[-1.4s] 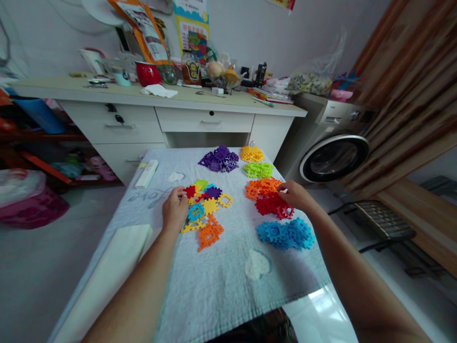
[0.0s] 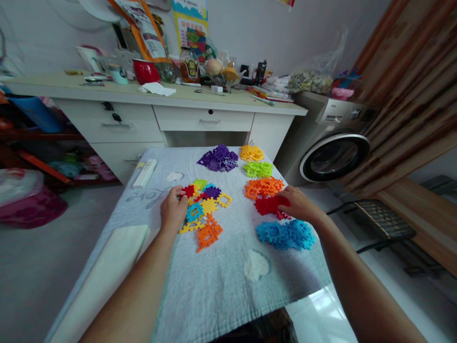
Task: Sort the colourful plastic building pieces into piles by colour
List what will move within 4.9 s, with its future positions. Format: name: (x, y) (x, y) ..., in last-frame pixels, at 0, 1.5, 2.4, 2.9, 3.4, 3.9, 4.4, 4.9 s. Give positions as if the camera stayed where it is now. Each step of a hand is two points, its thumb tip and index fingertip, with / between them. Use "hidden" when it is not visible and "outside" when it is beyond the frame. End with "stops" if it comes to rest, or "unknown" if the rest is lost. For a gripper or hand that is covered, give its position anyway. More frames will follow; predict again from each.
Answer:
red plastic building piece: (276, 202) (265, 205) hidden hidden hidden hidden hidden hidden
solid yellow square piece: (209, 206) (209, 206) (209, 206) (212, 207) (233, 190) (259, 154) (253, 149) (252, 150)
right hand: (280, 206)/(276, 201) (274, 205)/(273, 206) (213, 212)/(210, 196) (211, 215)/(214, 198) (232, 196)/(235, 185) (258, 158)/(263, 153) (255, 150)/(257, 148) (256, 148)/(258, 146)

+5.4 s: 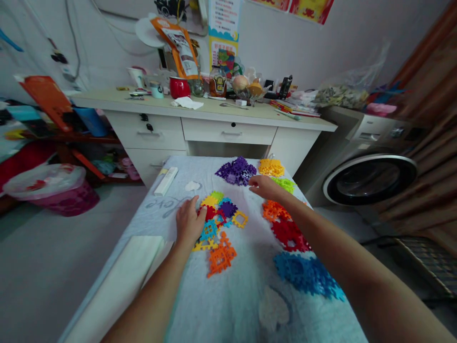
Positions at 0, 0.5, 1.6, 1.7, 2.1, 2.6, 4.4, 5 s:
solid purple square piece: (228, 208) (226, 208) (243, 169) (243, 168) (243, 169) hidden hidden hidden
purple square frame piece: hidden hidden (234, 209) (234, 209) (234, 209) (233, 209) (243, 173) hidden
left hand: (203, 208)/(200, 198) (204, 208)/(204, 200) (205, 208)/(205, 201) (205, 208)/(205, 201) (204, 208)/(205, 202) (204, 209)/(205, 202) (203, 209)/(205, 202) (203, 212)/(210, 200)
right hand: (252, 188)/(249, 187) (228, 219)/(227, 206) (244, 176)/(245, 167) (244, 173)/(245, 165) (248, 173)/(246, 172) (233, 214)/(233, 203) (246, 166)/(249, 165) (223, 208)/(220, 196)

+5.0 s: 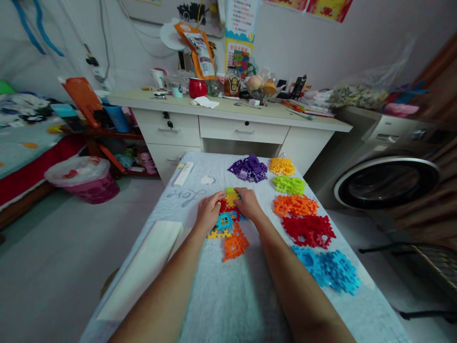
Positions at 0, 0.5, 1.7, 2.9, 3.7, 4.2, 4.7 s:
yellow square building piece: (231, 199) (241, 198) (286, 164) hidden hidden hidden hidden
lime green square piece: (230, 191) (230, 191) (230, 191) (230, 191) (254, 184) (273, 182) (292, 180)
right hand: (236, 201)/(233, 190) (248, 197)/(244, 195) (287, 162)/(291, 161) (249, 195)/(244, 194) (257, 187)/(255, 186) unknown

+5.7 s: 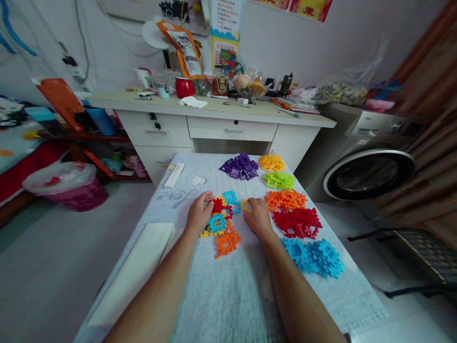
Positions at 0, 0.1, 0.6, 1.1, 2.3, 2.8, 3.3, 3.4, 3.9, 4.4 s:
yellow square frame piece: (246, 205) (246, 204) (246, 202) (244, 204) (274, 170) (276, 159) (274, 160) (273, 160) hidden hidden
right hand: (248, 211)/(247, 201) (247, 209)/(248, 200) (247, 207)/(246, 200) (246, 209)/(245, 200) (272, 173)/(272, 169) (278, 162)/(278, 157) (279, 159)/(277, 156) (279, 160)/(277, 157) (263, 167)/(260, 167) (236, 204)/(229, 193)

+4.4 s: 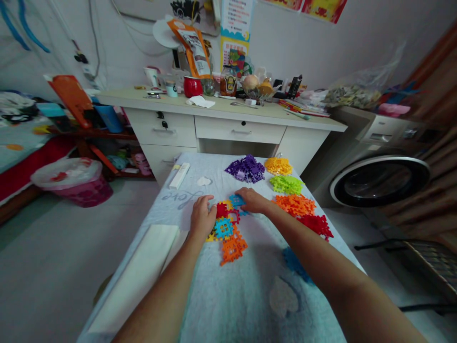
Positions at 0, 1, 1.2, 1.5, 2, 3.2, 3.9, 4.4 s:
blue square frame piece: (242, 209) (321, 245) (320, 258) (313, 261) hidden hidden hidden hidden
red square frame piece: (233, 216) (233, 216) (233, 216) (233, 216) (233, 216) (237, 222) (321, 227) (313, 228)
right hand: (242, 208)/(235, 196) (329, 246)/(317, 240) (332, 258)/(316, 252) (325, 261)/(308, 254) (295, 250)/(286, 244) (237, 229)/(236, 226) (320, 224)/(317, 230) (318, 222)/(312, 222)

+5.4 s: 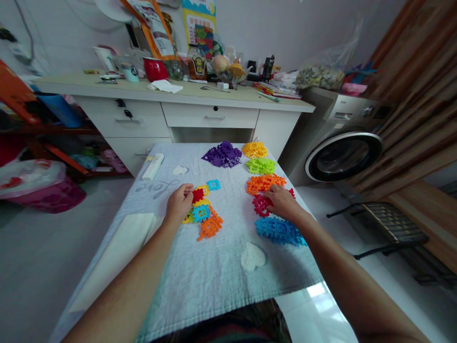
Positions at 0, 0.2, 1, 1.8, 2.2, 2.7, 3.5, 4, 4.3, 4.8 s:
blue window-pattern square piece: (201, 213) (201, 213) (201, 213) (206, 208) (250, 197) (274, 200) (273, 206) (274, 209) stops
right hand: (267, 205)/(263, 198) (265, 201)/(263, 197) (244, 208)/(243, 205) (209, 210)/(210, 210) (253, 190)/(252, 195) (278, 193)/(275, 195) (275, 197)/(273, 201) (277, 206)/(273, 203) (275, 204)/(272, 201) (270, 202)/(267, 198)

